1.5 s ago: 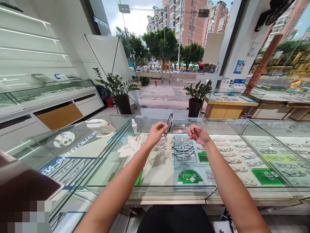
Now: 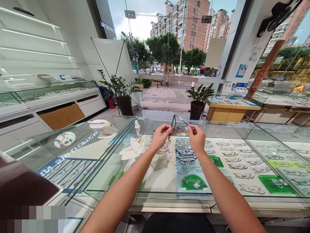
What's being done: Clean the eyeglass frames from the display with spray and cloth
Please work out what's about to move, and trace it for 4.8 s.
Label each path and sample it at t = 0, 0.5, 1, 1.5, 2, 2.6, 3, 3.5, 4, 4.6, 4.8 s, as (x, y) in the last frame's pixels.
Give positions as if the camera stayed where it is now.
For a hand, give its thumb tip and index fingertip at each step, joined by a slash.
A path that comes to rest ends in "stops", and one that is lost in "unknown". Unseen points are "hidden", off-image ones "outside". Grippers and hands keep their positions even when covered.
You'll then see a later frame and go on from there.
thin black round eyeglasses: (174, 127) (175, 128) (177, 130) (172, 128) (173, 128) (178, 130) (181, 130) (183, 129) (180, 129) (174, 135) (174, 135)
small white spray bottle: (138, 128) (138, 128) (138, 128) (138, 128) (138, 128) (138, 128) (138, 128) (137, 125) (156, 127) (165, 132) (166, 133)
left hand: (173, 128)/(172, 130) (174, 130)/(173, 132) (177, 132)/(176, 133) (170, 126)/(170, 128) (171, 127)/(171, 129) (176, 131)/(176, 134) (140, 122)/(127, 117) (141, 127)/(139, 125) (149, 116)/(160, 130) (167, 127)/(168, 134) (168, 127)/(168, 134)
right hand: (188, 127)/(187, 128) (197, 125)/(198, 120) (182, 132)/(178, 127) (183, 132)/(181, 133) (176, 136)/(176, 128) (176, 137)/(174, 131) (180, 135)/(177, 132) (181, 134)/(178, 131) (180, 135)/(176, 133) (176, 140)/(171, 140) (176, 140)/(171, 140)

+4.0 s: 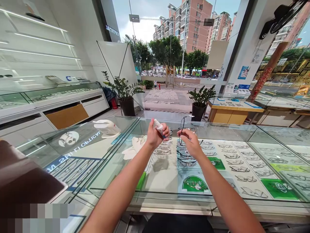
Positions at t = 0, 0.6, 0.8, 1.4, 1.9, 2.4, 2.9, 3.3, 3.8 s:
thin black round eyeglasses: (182, 130) (176, 136) (176, 136) (184, 128) stops
small white spray bottle: (159, 127) (167, 133) (167, 133) (171, 134) (172, 135) (146, 123) (141, 126) (142, 126) (142, 128)
left hand: (152, 117)/(162, 131) (169, 127)/(170, 135) (170, 128)/(170, 135) (176, 133)/(175, 137) (178, 134)/(175, 137) (149, 125)/(149, 123) (145, 130)/(143, 127) (145, 130)/(143, 127) (138, 128)/(135, 124)
right hand: (181, 136)/(178, 134) (178, 140)/(173, 140) (178, 141)/(173, 140) (184, 133)/(180, 131) stops

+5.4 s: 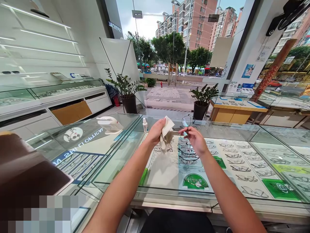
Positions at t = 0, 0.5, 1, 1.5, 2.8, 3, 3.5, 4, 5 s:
thin black round eyeglasses: (186, 127) (180, 131) stops
beige cleaning cloth: (166, 133) (169, 131) (171, 132) (173, 134) (173, 133) (174, 134) (175, 135) (173, 136) (176, 134)
left hand: (167, 119)/(168, 123) (173, 124)/(168, 124) (174, 124)/(172, 126) (179, 130)/(178, 134) (181, 133)/(179, 133) (180, 128)/(179, 132) (182, 133)/(177, 132) (177, 127)/(178, 133) (181, 131)/(178, 130)
right hand: (188, 132)/(184, 132) (184, 137)/(179, 138) (182, 138)/(177, 140) (181, 136)/(178, 141) (180, 137)/(176, 140) (179, 137)/(177, 143) (179, 137)/(176, 141) (180, 135)/(177, 141) (181, 134)/(177, 138)

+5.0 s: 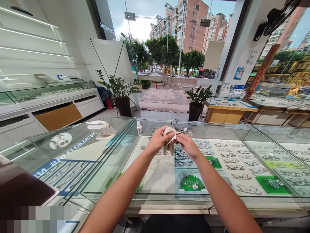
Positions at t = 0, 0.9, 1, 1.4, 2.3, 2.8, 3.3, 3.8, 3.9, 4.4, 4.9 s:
thin black round eyeglasses: (175, 134) (173, 134) (173, 134) (174, 133) (175, 133) (175, 132) (175, 132) (174, 133) (174, 131) (181, 127) (181, 127)
beige cleaning cloth: (170, 138) (168, 138) (168, 138) (168, 138) (170, 139) (169, 139) (169, 137) (169, 139) (168, 139) (172, 145) (174, 147)
left hand: (175, 134)/(173, 133) (173, 130)/(170, 135) (171, 129)/(171, 135) (174, 130)/(174, 133) (175, 132)/(174, 132) (175, 133)/(175, 131) (174, 134)/(173, 130) (170, 127)/(173, 132) (169, 126)/(173, 128) (173, 130)/(176, 137) (180, 139)/(177, 143)
right hand: (175, 137)/(173, 141) (174, 139)/(171, 144) (175, 137)/(172, 143) (174, 138)/(172, 144) (176, 135)/(174, 141) (177, 135)/(175, 141) (176, 136)/(174, 141) (175, 138)/(172, 143) (178, 135)/(174, 140) (184, 130)/(180, 133) (183, 130)/(180, 132)

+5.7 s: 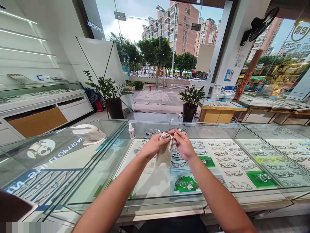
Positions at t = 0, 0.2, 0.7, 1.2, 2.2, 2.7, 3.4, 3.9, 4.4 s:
thin black round eyeglasses: (174, 129) (174, 130) (174, 129) (172, 130) (175, 132) (177, 132) (176, 132) (176, 136) (177, 112)
beige cleaning cloth: (165, 148) (166, 147) (167, 147) (168, 147) (147, 138) (131, 147) (102, 163) stops
left hand: (171, 138)/(172, 139) (172, 138)/(172, 141) (172, 142)/(173, 139) (172, 136)/(173, 135) (142, 119)/(147, 122) unknown
right hand: (175, 133)/(170, 133) (175, 133)/(170, 133) (175, 133)/(171, 133) (173, 134)/(168, 134) (181, 129)/(177, 127) (182, 128)/(178, 127) (181, 130)/(177, 134) (178, 139)/(176, 148) (190, 123)/(189, 108)

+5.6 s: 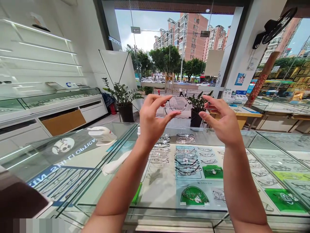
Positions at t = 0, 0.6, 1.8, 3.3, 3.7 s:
left hand: (182, 113)/(173, 97) (176, 109)/(167, 97) (180, 110)/(168, 100) (181, 111)/(168, 102) (174, 110)/(165, 99)

